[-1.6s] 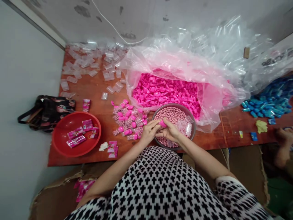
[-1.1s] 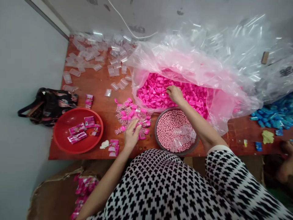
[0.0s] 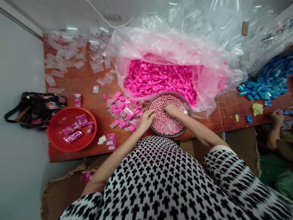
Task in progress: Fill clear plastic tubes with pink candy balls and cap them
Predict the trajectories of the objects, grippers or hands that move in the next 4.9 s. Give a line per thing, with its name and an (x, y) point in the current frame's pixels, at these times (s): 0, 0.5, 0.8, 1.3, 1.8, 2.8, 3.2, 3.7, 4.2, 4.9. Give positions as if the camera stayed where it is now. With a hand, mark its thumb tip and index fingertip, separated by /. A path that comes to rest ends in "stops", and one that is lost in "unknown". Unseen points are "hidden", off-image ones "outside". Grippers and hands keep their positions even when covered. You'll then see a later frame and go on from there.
clear plastic candy tube: (165, 110) (164, 112) (165, 112) (160, 110) (160, 106) (166, 110) (164, 110) (164, 111) (158, 108) (159, 117)
pink plastic cap: hidden hidden hidden (184, 86) (193, 75) (171, 110) (169, 109) (168, 111) (164, 107) (161, 115)
left hand: (155, 114)/(156, 111) (163, 112)/(165, 108) (164, 114)/(165, 110) (162, 110)/(163, 107) (162, 105)/(163, 102) (165, 110)/(167, 107) (166, 112)/(168, 107) (166, 112)/(169, 109) (161, 109)/(162, 105) (162, 116)/(165, 113)
right hand: (166, 110)/(164, 112) (165, 115)/(164, 110) (166, 116)/(164, 114) (183, 88)/(181, 86) (189, 76)/(191, 76) (171, 114)/(170, 107) (171, 112)/(167, 106) (169, 113)/(164, 108) (174, 112)/(171, 104) (162, 113)/(156, 114)

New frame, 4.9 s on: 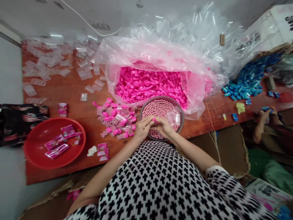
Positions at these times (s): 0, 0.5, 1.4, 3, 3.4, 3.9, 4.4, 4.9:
clear plastic candy tube: (152, 123) (131, 118) hidden hidden hidden hidden hidden hidden
clear plastic candy tube: hidden (176, 116) (154, 114) (158, 115) (164, 114) (163, 116) (157, 112) (157, 95)
pink plastic cap: hidden hidden hidden (189, 98) (175, 107) (167, 111) (175, 105) (176, 98)
pink plastic cap: hidden hidden hidden hidden (178, 99) (169, 104) (161, 103) (157, 82)
left hand: (155, 122)/(157, 118) (136, 118)/(136, 111) (151, 117)/(151, 111) (159, 117)/(159, 112) (166, 117)/(167, 113) (166, 117)/(168, 114) (161, 114)/(162, 111) (163, 97)/(163, 94)
right hand: (155, 118)/(149, 120) (177, 109)/(178, 108) (156, 116)/(156, 113) (187, 99)/(186, 100) (177, 107)/(177, 105) (167, 112)/(168, 111) (175, 106)/(176, 106) (177, 99)/(177, 97)

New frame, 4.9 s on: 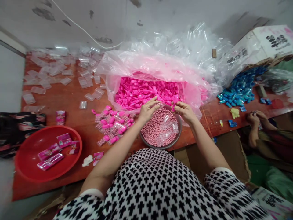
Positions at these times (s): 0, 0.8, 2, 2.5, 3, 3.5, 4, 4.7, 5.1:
clear plastic candy tube: (155, 104) (159, 119) (155, 126) (154, 126) (153, 125) (156, 130) (153, 128) (118, 121) hidden
pink plastic cap: (174, 107) hidden (159, 124) (158, 124) (157, 124) (160, 129) (155, 126) (122, 118) hidden
left hand: (160, 106)/(161, 103) (160, 121)/(161, 115) (158, 128)/(159, 123) (157, 127)/(159, 124) (155, 127)/(157, 122) (158, 132)/(160, 128) (154, 128)/(156, 126) (122, 122)/(120, 118) (152, 129)/(153, 123)

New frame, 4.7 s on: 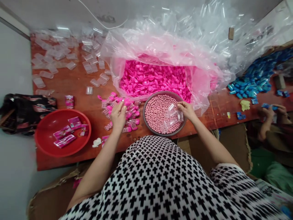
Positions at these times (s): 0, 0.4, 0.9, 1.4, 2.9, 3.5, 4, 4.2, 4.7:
clear plastic candy tube: (174, 107) (169, 108) (158, 108) (161, 107) (164, 110) (154, 108) (159, 111) (162, 111) (165, 112)
pink plastic cap: hidden hidden hidden hidden hidden hidden hidden (188, 100) (169, 110)
left hand: (127, 107)/(125, 102) (157, 115)/(158, 109) (155, 117)/(157, 112) (160, 110)/(161, 106) (161, 112)/(163, 109) (158, 110)/(158, 107) (162, 111)/(161, 108) (163, 110)/(163, 107) (168, 114)/(169, 110)
right hand: (175, 105)/(174, 105) (171, 107)/(171, 107) (160, 110)/(158, 109) (162, 110)/(161, 106) (165, 114)/(161, 110) (166, 113)/(166, 109) (186, 101)/(185, 102) (187, 100)/(188, 100) (169, 113)/(171, 108)

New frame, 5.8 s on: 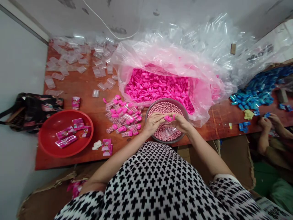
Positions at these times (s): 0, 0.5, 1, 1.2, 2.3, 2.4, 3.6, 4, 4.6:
clear plastic candy tube: (163, 119) (160, 126) (155, 125) (156, 125) (156, 126) (157, 128) hidden hidden hidden
pink plastic cap: (168, 118) (164, 123) (161, 122) (161, 122) (159, 124) (159, 125) hidden hidden hidden
left hand: (165, 120)/(168, 118) (162, 125)/(165, 122) (158, 124)/(158, 120) (159, 124)/(159, 120) (158, 125)/(160, 121) (157, 127)/(160, 123) (167, 128)/(168, 123) (160, 118)/(160, 112) (163, 119)/(164, 114)
right hand: (175, 116)/(168, 116) (163, 120)/(159, 121) (167, 113)/(156, 122) (163, 116)/(156, 123) (160, 124)/(158, 123) (159, 125)/(157, 124) (166, 112)/(164, 113) (164, 118)/(163, 113) (166, 121)/(163, 115)

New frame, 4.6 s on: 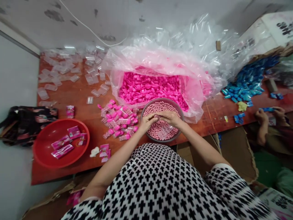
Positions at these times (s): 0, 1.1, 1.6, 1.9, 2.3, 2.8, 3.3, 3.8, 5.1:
clear plastic candy tube: (157, 116) (150, 110) (151, 108) (153, 109) (152, 115) (153, 118) (157, 121) (150, 117) (119, 109)
pink plastic cap: hidden (168, 87) (167, 92) (157, 106) (156, 114) (156, 117) (159, 119) (154, 116) (121, 106)
left hand: (157, 118)/(158, 113) (153, 111)/(153, 108) (153, 109)/(154, 105) (155, 112)/(156, 106) (154, 116)/(156, 113) (153, 119)/(156, 116) (157, 122)/(159, 119) (149, 119)/(150, 112) (121, 114)/(121, 110)
right hand: (160, 119)/(156, 114) (167, 86)/(171, 87) (167, 94)/(166, 90) (159, 110)/(155, 103) (158, 117)/(155, 113) (158, 122)/(154, 115) (159, 123)/(158, 120) (164, 120)/(160, 114) (149, 85)/(148, 84)

